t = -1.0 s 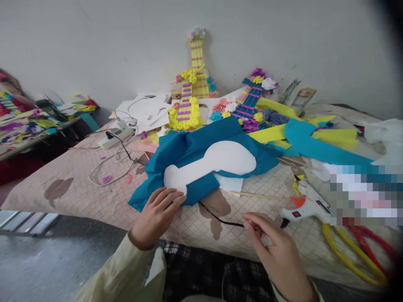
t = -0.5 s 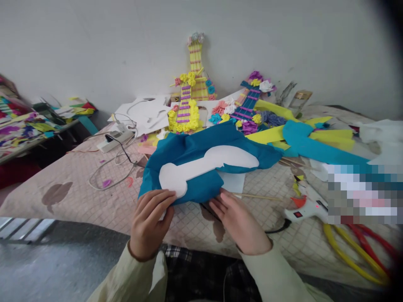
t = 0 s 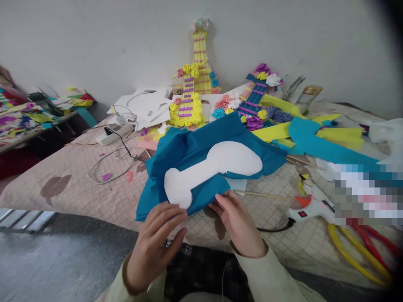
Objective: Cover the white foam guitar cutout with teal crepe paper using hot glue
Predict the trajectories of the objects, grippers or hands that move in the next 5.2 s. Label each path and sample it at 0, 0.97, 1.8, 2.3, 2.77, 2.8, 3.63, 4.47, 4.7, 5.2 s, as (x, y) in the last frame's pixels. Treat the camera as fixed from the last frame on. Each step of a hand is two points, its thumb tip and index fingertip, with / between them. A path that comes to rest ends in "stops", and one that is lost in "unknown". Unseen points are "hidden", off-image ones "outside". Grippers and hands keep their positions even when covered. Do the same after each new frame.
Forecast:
white foam guitar cutout: (209, 168) (201, 161) (201, 162) (204, 163) (204, 161) (204, 162) stops
teal crepe paper sheet: (205, 155) (195, 153) (196, 152) (201, 154) stops
red and yellow scissors: (359, 243) (362, 234) hidden hidden (213, 262) (213, 261) (213, 239) (214, 240) (215, 239) (218, 233)
left hand: (180, 231)/(190, 219) (170, 184)/(174, 172) (173, 182)/(173, 171) (173, 189)/(177, 175) (175, 188)/(168, 175) (175, 188)/(168, 175) (169, 189)/(165, 177) (168, 190)/(166, 177) (168, 191)/(165, 178) (167, 193)/(163, 179)
right hand: (219, 193)/(220, 195) (358, 240)/(353, 248) unknown

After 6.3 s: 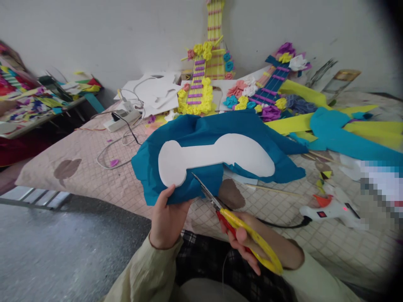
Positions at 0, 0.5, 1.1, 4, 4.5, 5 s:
white foam guitar cutout: (213, 154) (214, 155) (213, 154) (212, 157) (214, 158) (220, 161)
red and yellow scissors: (231, 221) (233, 219) (234, 217) outside stops
white hot glue gun: (336, 206) (336, 206) (336, 206) (336, 200) (355, 221) (384, 254)
left hand: (174, 182)/(169, 167) (174, 183)/(169, 167) (174, 183)/(167, 166) (183, 184)/(181, 169) (184, 193)/(198, 185) (210, 213)/(215, 195)
right hand: (229, 230)/(224, 234) (233, 227)/(224, 230) (227, 222)/(227, 223) (316, 203)/(321, 228) unknown

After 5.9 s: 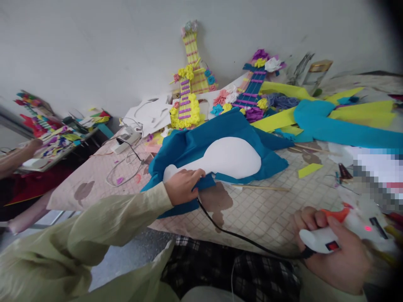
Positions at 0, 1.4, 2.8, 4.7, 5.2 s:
white foam guitar cutout: (208, 164) (207, 166) (205, 165) (202, 160) (202, 157)
white hot glue gun: (356, 228) (348, 224) (349, 225) (296, 258) (275, 220)
left hand: (199, 189)/(204, 179) (194, 167)/(192, 166) (195, 170)/(193, 170) (173, 189)/(172, 174) (170, 180)/(169, 165)
right hand: (323, 214)/(324, 229) (316, 211)/(318, 226) (317, 213)/(319, 227) (273, 262)/(255, 255) (256, 232)/(255, 220)

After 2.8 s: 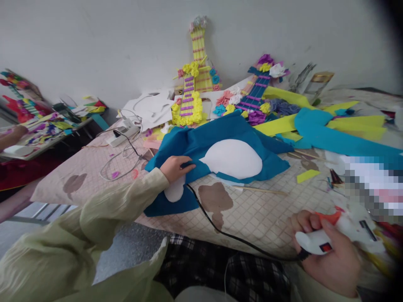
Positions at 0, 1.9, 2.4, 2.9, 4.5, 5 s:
white foam guitar cutout: (207, 164) (207, 159) (207, 156) (211, 158) (212, 162) (213, 161)
white hot glue gun: (348, 230) (300, 261) (277, 223) hidden (254, 213) (258, 210)
left hand: (196, 169)/(194, 168) (176, 187)/(174, 171) (173, 177)/(172, 162) (175, 189)/(175, 174) (175, 194)/(172, 177) (175, 193)/(169, 177)
right hand: (318, 217)/(318, 230) (277, 264)/(257, 256) (257, 233)/(257, 221) unknown

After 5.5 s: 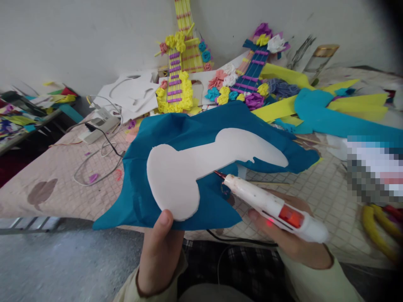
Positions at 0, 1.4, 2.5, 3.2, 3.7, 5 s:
white foam guitar cutout: (211, 157) (210, 156) (211, 156) (206, 156) (198, 152) (200, 152)
teal crepe paper sheet: (203, 148) (203, 149) (203, 148) (199, 148) (192, 145) (194, 147)
white hot glue gun: (274, 209) hidden (281, 191) (298, 205) (371, 217) (318, 246)
left hand: (165, 203)/(159, 178) (149, 205)/(153, 182) (152, 204)/(164, 177) (157, 195)/(152, 179) (151, 190)/(146, 172) (151, 189)/(148, 170)

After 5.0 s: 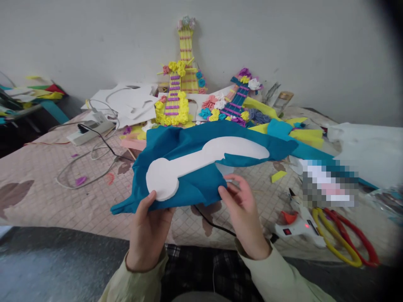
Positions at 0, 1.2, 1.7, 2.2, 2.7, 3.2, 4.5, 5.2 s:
white foam guitar cutout: (198, 160) (196, 170) (204, 170) (205, 172) (204, 174) (203, 177) (203, 152) (207, 150)
teal crepe paper sheet: (194, 156) (191, 161) (195, 159) (195, 160) (195, 160) (194, 162) (201, 150) (207, 148)
thin wooden stick: (243, 190) (243, 190) (243, 190) (243, 190) (243, 190) (243, 190) (243, 190) (229, 193)
left hand: (155, 189)/(151, 173) (166, 196)/(164, 180) (183, 205)/(171, 191) unknown
right hand: (222, 190)/(223, 178) (210, 172)/(211, 175) (206, 166)/(206, 168) (201, 163)/(201, 165) (198, 166)/(198, 166) (196, 172)/(197, 168) (280, 185)/(276, 187) (246, 210)/(235, 199)

